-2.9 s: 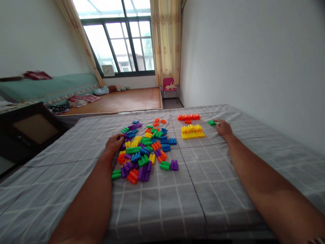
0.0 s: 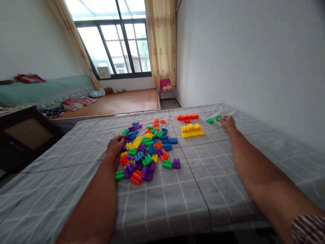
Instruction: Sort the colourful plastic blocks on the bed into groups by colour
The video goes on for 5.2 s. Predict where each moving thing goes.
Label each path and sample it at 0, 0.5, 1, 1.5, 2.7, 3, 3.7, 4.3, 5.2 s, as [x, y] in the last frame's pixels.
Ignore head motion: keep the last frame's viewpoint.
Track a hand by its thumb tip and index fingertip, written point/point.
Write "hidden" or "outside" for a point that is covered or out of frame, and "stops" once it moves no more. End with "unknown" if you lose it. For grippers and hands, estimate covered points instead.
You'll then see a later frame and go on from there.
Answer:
green plastic block: [148, 142] [148, 142] [148, 142] [148, 142] [205, 124] [218, 121] [216, 123] stops

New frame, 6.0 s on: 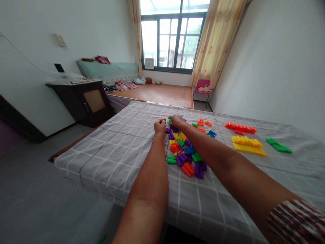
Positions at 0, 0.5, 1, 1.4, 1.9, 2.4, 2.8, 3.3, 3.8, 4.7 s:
green plastic block: [170, 122] [203, 119] [296, 140] [290, 146] [291, 148] [304, 150] stops
green plastic block: hidden [208, 136] [208, 136] [208, 136] [208, 136] [208, 136] [207, 136] [237, 124] [284, 137] [282, 141]
left hand: [164, 121]/[166, 119] [164, 121]/[165, 120] [169, 123]/[168, 122] [170, 124]/[169, 122] [170, 124]/[169, 123] stops
right hand: [170, 124]/[169, 118] [203, 119]/[202, 115] [297, 142]/[302, 142] [295, 147]/[297, 148] [299, 149]/[298, 148] [249, 129]/[245, 126] [204, 139]/[202, 134] [233, 124]/[233, 125] [283, 136]/[286, 136] [289, 137]/[287, 139]

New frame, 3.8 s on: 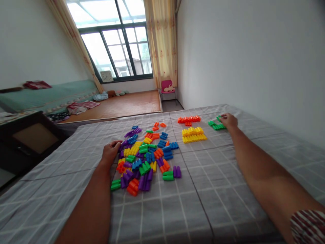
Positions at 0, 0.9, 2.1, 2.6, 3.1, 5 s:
green plastic block: [144, 148] [144, 148] [144, 150] [160, 142] [166, 129] [211, 122]
right hand: [219, 117]/[221, 116] [221, 117]/[222, 119] [145, 152]/[142, 149] [163, 138]/[161, 138] [167, 134]/[164, 127] [170, 149]/[169, 145]

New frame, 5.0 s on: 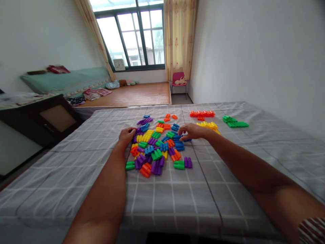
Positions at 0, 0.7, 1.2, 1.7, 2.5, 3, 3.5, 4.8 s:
purple plastic block: [152, 142] [152, 142] [152, 142] [152, 142] [152, 142] [152, 142] [150, 139] [238, 135]
right hand: [181, 140]/[181, 137] [182, 141]/[176, 137] [180, 145]/[174, 141] [175, 147]/[173, 141] [174, 141]/[171, 140] [171, 145]/[170, 143] [150, 146]/[150, 139] [240, 140]/[232, 131]

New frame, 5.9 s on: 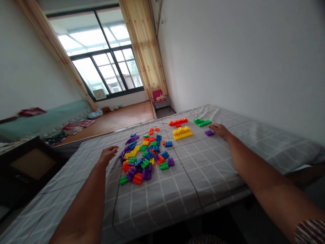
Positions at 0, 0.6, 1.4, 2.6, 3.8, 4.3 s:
orange plastic block: hidden hidden hidden [154, 151] [184, 125] [176, 125]
left hand: [118, 149]/[119, 149] [118, 154]/[119, 151] [120, 155]/[123, 153] stops
right hand: [209, 126]/[208, 129] [213, 122]/[212, 126] [153, 138]/[152, 137] [156, 157]/[151, 155] [183, 123]/[186, 123] [174, 128]/[175, 128]

